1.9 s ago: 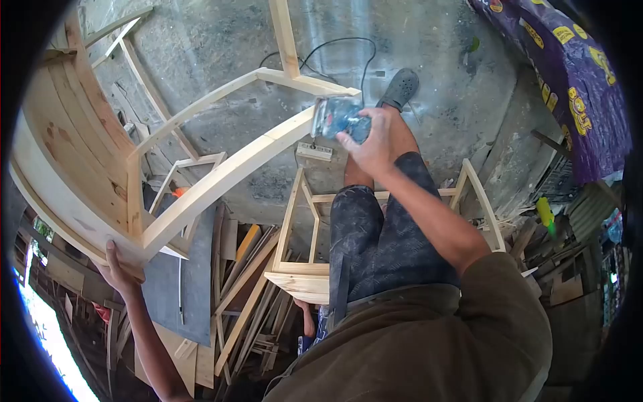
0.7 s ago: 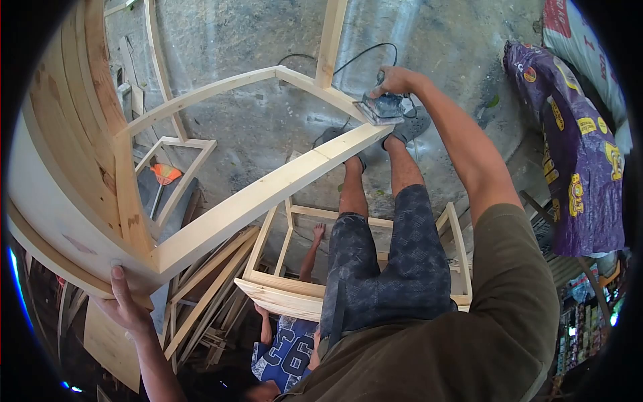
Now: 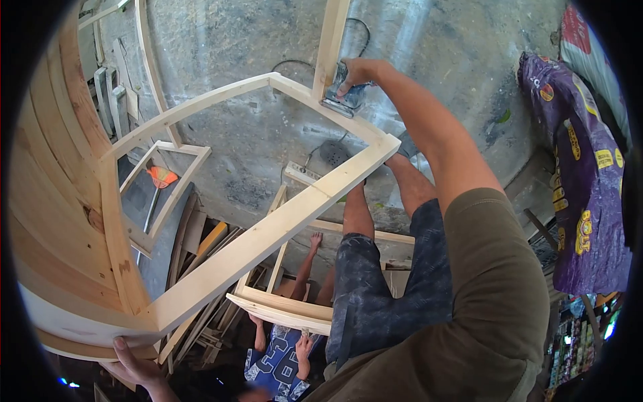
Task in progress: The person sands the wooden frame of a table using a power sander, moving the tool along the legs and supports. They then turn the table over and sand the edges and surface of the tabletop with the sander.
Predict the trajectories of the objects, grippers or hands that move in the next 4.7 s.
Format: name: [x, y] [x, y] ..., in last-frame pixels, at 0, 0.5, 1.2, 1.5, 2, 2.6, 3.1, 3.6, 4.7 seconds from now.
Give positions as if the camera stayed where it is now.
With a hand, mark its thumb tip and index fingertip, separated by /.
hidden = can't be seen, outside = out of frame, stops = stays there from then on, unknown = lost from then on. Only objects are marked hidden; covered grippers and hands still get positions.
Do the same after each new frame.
blue corded power sander: [345, 92] [391, 122] [374, 118] [355, 99] [390, 131] [174, 288] [175, 291] [385, 135] [178, 282]
left hand: [111, 339]/[93, 325] [107, 334]/[94, 320] [125, 339]/[109, 322] [128, 341]/[114, 329] [110, 330]/[95, 316] [124, 340]/[80, 326] [124, 344]/[79, 333] [105, 326]/[79, 308] [80, 308]/[88, 294]
right hand: [339, 98]/[340, 66] [392, 123]/[392, 84] [376, 123]/[383, 94] [352, 104]/[362, 81] [391, 133]/[397, 98] [160, 302]/[169, 222] [154, 314]/[147, 212] [375, 135]/[386, 96] [195, 315]/[151, 216]

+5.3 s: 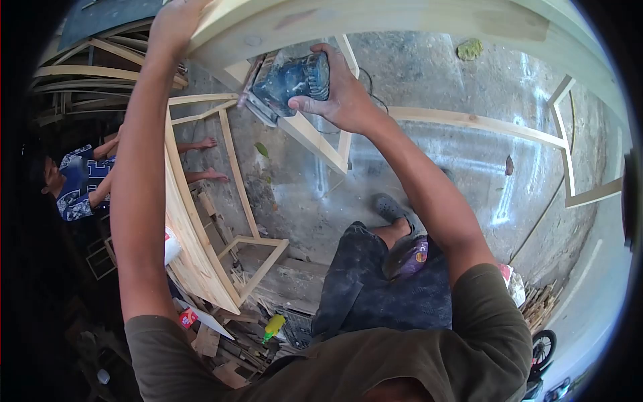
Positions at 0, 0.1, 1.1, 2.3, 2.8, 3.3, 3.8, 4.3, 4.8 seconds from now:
blue corded power sander: [288, 85] [301, 100] [357, 159] [366, 156] [458, 128] [377, 124] [366, 126] [443, 130] [382, 126]
left hand: outside/[205, 1] [210, 10]/outside [293, 90]/[283, 86] [307, 115]/[307, 107] [300, 100]/[305, 94] [308, 104]/[303, 99] stops
right hand: [290, 107]/[318, 50] [305, 124]/[328, 71] [360, 166]/[370, 147] [368, 155]/[369, 154] [454, 131]/[466, 131] [365, 134]/[390, 126] [354, 137]/[374, 127] [437, 134]/[459, 140] [372, 137]/[393, 129]

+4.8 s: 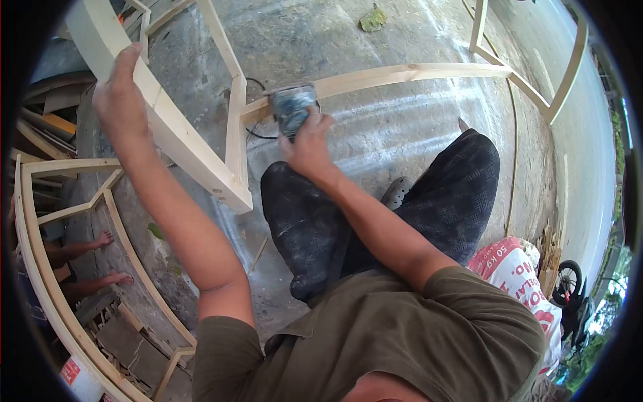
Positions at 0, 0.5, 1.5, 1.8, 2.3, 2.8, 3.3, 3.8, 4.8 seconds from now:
blue corded power sander: [293, 110] [367, 94] [492, 87] [475, 87] [463, 77] [458, 84] [504, 87] [509, 85] [515, 77]
left hand: [132, 43]/[135, 50] [131, 50]/[133, 59] [125, 107]/[127, 125] [129, 104]/[112, 129] unknown
right hand: [282, 135]/[312, 108] [356, 111]/[390, 98] [490, 92]/[506, 95] [470, 96]/[488, 95] [458, 87]/[478, 83] [449, 101]/[467, 88] [508, 87]/[510, 105] [514, 83]/[517, 105] [513, 83]/[527, 82]

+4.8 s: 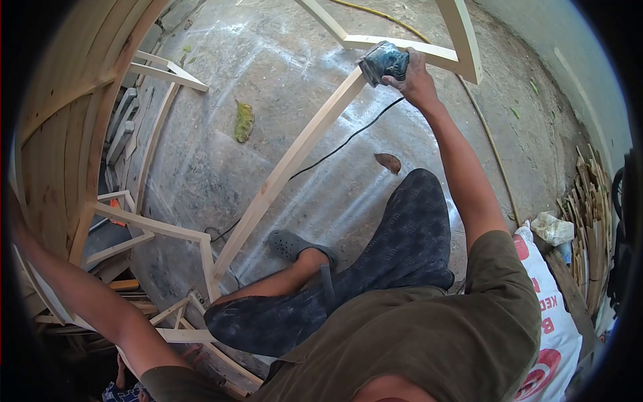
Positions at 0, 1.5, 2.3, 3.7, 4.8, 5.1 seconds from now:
blue corded power sander: [383, 64] hidden [447, 101] [460, 101] [505, 73] [495, 32]

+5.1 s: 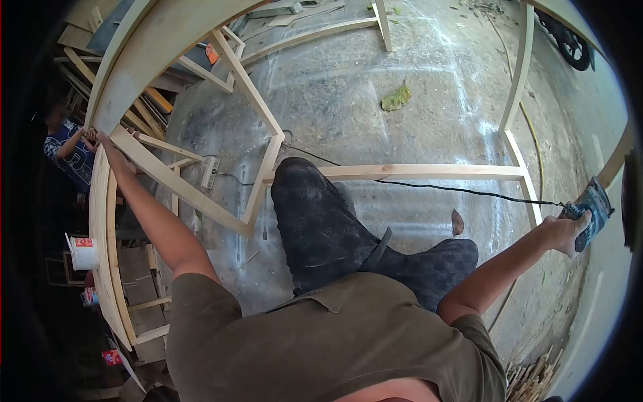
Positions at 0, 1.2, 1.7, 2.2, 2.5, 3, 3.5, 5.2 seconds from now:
blue corded power sander: [588, 212] hidden hidden hidden hidden hidden hidden [561, 232]
left hand: [96, 135]/[116, 125] [64, 182]/[80, 162] [105, 123]/[115, 118] [91, 100]/[71, 85] outside outside outside unknown
right hand: [587, 212]/[576, 242] [598, 319]/[584, 346] unknown

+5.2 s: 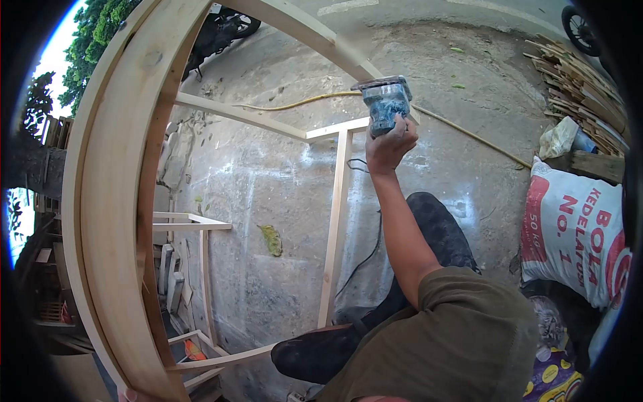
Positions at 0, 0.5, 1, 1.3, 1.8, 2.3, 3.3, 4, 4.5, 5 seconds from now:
blue corded power sander: [386, 105] [377, 125] [371, 139] [368, 141] [388, 139] [357, 101] [307, 61] [379, 118] [424, 114] [371, 65]

